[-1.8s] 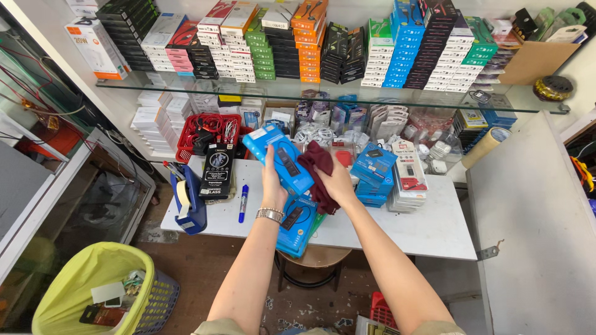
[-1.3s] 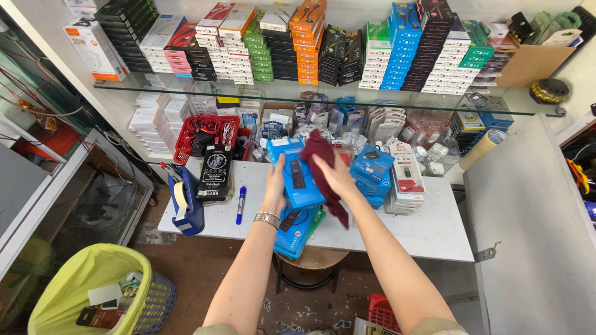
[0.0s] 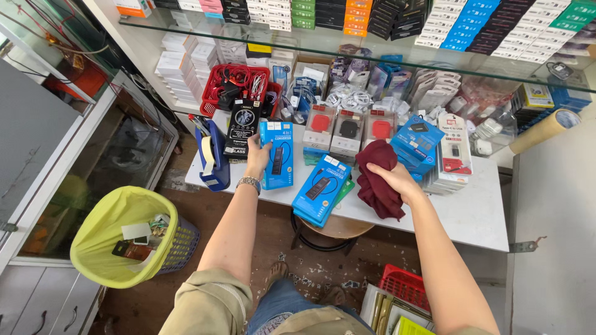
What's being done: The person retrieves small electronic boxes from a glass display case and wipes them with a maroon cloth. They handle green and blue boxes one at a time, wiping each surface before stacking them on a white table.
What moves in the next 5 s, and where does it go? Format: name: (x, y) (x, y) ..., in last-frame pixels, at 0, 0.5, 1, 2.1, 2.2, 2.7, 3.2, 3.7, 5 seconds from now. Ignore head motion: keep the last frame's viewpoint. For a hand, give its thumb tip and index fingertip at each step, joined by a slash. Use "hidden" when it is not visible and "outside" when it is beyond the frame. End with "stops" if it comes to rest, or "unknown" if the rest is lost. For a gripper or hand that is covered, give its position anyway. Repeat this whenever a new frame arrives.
maroon cloth: (377, 179) (375, 188) (358, 198) (368, 137) (389, 131) (382, 145) (382, 146) (363, 146) (348, 174)
blue converter box: (277, 154) (287, 161) stops
blue converter box: (322, 187) (322, 187) (322, 187) (369, 187) (373, 176) (377, 158) (380, 160) (360, 175) (317, 188)
left hand: (270, 144)/(259, 135) (282, 149)/(271, 141) (328, 181)/(318, 179) (361, 161)/(359, 141) (359, 161)/(355, 144) (351, 161)/(346, 148) (352, 162)/(348, 150) (347, 178)/(343, 166) (320, 159)/(311, 150)
right hand: (371, 166)/(373, 160) (369, 176)/(372, 174) (352, 183)/(359, 183) (371, 139)/(383, 127) (388, 133)/(398, 125) (394, 125)/(400, 117) (396, 132)/(402, 123) (370, 139)/(379, 133) (382, 156)/(364, 163)

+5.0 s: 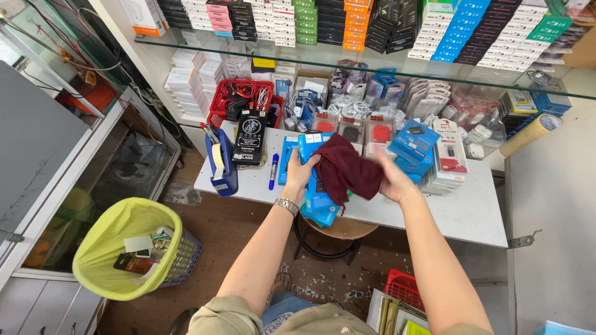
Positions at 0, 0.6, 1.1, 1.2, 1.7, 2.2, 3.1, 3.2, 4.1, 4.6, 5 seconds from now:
maroon cloth: (346, 168) (346, 150) (345, 162) (341, 166) (348, 162) (356, 153) (347, 165) (347, 149) (358, 141) (347, 164) (360, 183)
blue converter box: (316, 174) (324, 177) (324, 162) (326, 165) (336, 160) (343, 163) (315, 148) (311, 145) (337, 170) (332, 162) (335, 162)
left hand: (318, 156)/(310, 149) (320, 157)/(324, 149) (316, 143)/(332, 143) (320, 144)/(322, 135) (335, 154)/(325, 135) (347, 169)/(334, 140) (301, 139)/(313, 142) (300, 135)/(318, 134) (330, 145)/(344, 151) (322, 139)/(326, 134) (321, 142)/(336, 148)
right hand: (376, 150)/(360, 158) (325, 157)/(335, 139) (342, 160)/(345, 150) (341, 161)/(346, 151) (345, 144)/(348, 137) (356, 129)/(354, 133) (350, 164)/(349, 154) (331, 172)/(339, 159) (345, 154)/(353, 146) (333, 162)/(342, 149) (353, 163)/(357, 155)

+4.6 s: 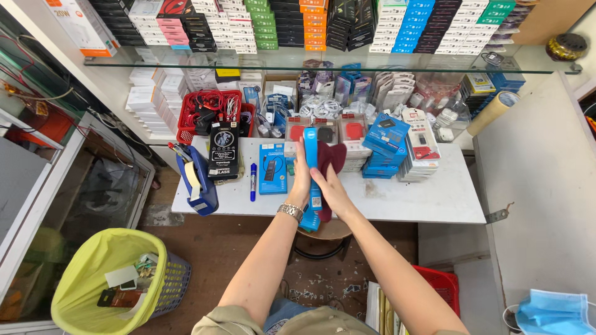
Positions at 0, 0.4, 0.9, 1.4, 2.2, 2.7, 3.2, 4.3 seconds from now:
maroon cloth: (329, 167) (343, 185) (334, 157) (339, 156) (339, 168) (329, 178) (356, 178) (376, 174)
blue converter box: (313, 168) (316, 168) (308, 170) (323, 160) (329, 172) (268, 159) (266, 166) (274, 171)
blue converter box: (310, 219) (310, 219) (310, 219) (310, 219) (310, 219) (310, 219) (310, 219) (346, 200)
left hand: (301, 146)/(304, 139) (300, 149)/(316, 152) (307, 151)/(315, 150) (328, 167)/(326, 155) (332, 157)/(325, 148) (273, 140)/(254, 150) (275, 153)/(241, 153) (352, 199)/(349, 184)
right hand: (315, 167)/(322, 153) (334, 166)/(337, 157) (313, 169)/(316, 160) (347, 148)/(345, 135) (338, 150)/(319, 156) (351, 151)/(345, 154) (385, 152)/(375, 150) (363, 178)/(373, 170)

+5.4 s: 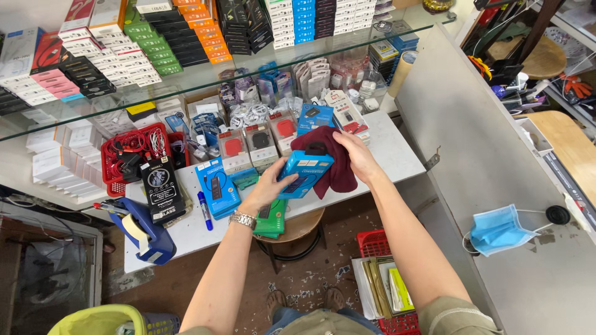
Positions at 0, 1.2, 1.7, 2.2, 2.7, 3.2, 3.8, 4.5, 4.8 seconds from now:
maroon cloth: (332, 158) (319, 165) (324, 190) (321, 177) (322, 161) (327, 189) (299, 155) (308, 157) (314, 180)
blue converter box: (304, 174) (297, 170) (296, 156) (290, 153) (293, 160) (296, 152) (288, 173) (283, 143) (272, 146)
left hand: (298, 176)/(298, 162) (299, 157)/(295, 146) (280, 145)/(278, 137) (276, 139)/(276, 131) (278, 157)/(285, 158) (260, 142)/(278, 136) (269, 145)/(273, 147) (289, 126)/(259, 132) (259, 126)/(275, 133)
right hand: (337, 134)/(326, 132) (316, 145)/(324, 133) (324, 175)/(328, 162) (313, 166)/(316, 150) (314, 163)/(325, 152) (322, 162)/(317, 151) (293, 136)/(288, 128) (300, 165)/(304, 152) (313, 160)/(309, 148)

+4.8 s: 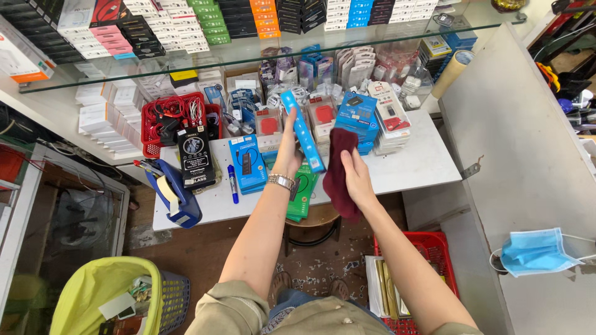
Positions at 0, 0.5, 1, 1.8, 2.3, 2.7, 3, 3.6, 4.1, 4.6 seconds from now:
maroon cloth: (341, 173) (338, 167) (354, 175) (335, 199) (331, 176) (331, 169) (313, 178) (317, 174) (327, 173) (347, 185)
blue converter box: (303, 131) (319, 133) (326, 151) (311, 142) (300, 131) (272, 137) (252, 154) (252, 158) stops
green converter box: (299, 192) (299, 192) (299, 192) (299, 192) (299, 192) (299, 192) (299, 192) (299, 192) (255, 152) (287, 156)
left hand: (294, 109)/(307, 118) (300, 113)/(300, 112) (344, 139)/(305, 121) (308, 126)/(285, 119) (308, 145)/(301, 137) (273, 152)/(269, 144) (252, 164)/(241, 158) (249, 165)/(238, 159) (303, 179)/(290, 171) (324, 196)/(289, 165)
right hand: (344, 153)/(341, 140) (332, 130)/(337, 116) (366, 117)/(337, 116) (336, 160)/(329, 156) (336, 153)/(345, 140) (332, 148)/(334, 140) (310, 154)/(312, 152) (315, 147)/(317, 147) (329, 149)/(333, 142) (346, 161)/(341, 159)

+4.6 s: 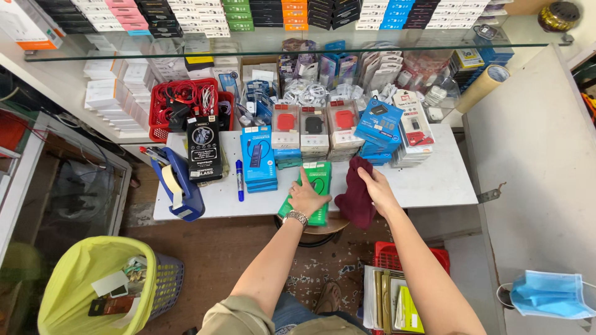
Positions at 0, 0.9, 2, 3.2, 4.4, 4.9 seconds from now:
maroon cloth: (357, 194) (356, 135) (365, 150) (364, 137) (354, 164) (355, 190)
green converter box: (312, 192) (331, 172) (341, 158) (332, 159) (328, 141) (338, 176)
left hand: (331, 201)/(298, 164) (321, 146)/(325, 136) (327, 160)/(323, 142) (323, 158)/(317, 144) (309, 126)/(315, 125) (327, 139)/(318, 134)
right hand: (359, 169)/(354, 166) (333, 133)/(337, 116) (378, 126)/(370, 116) (353, 132)/(365, 126) (325, 173)/(333, 156) (361, 142)/(360, 131)

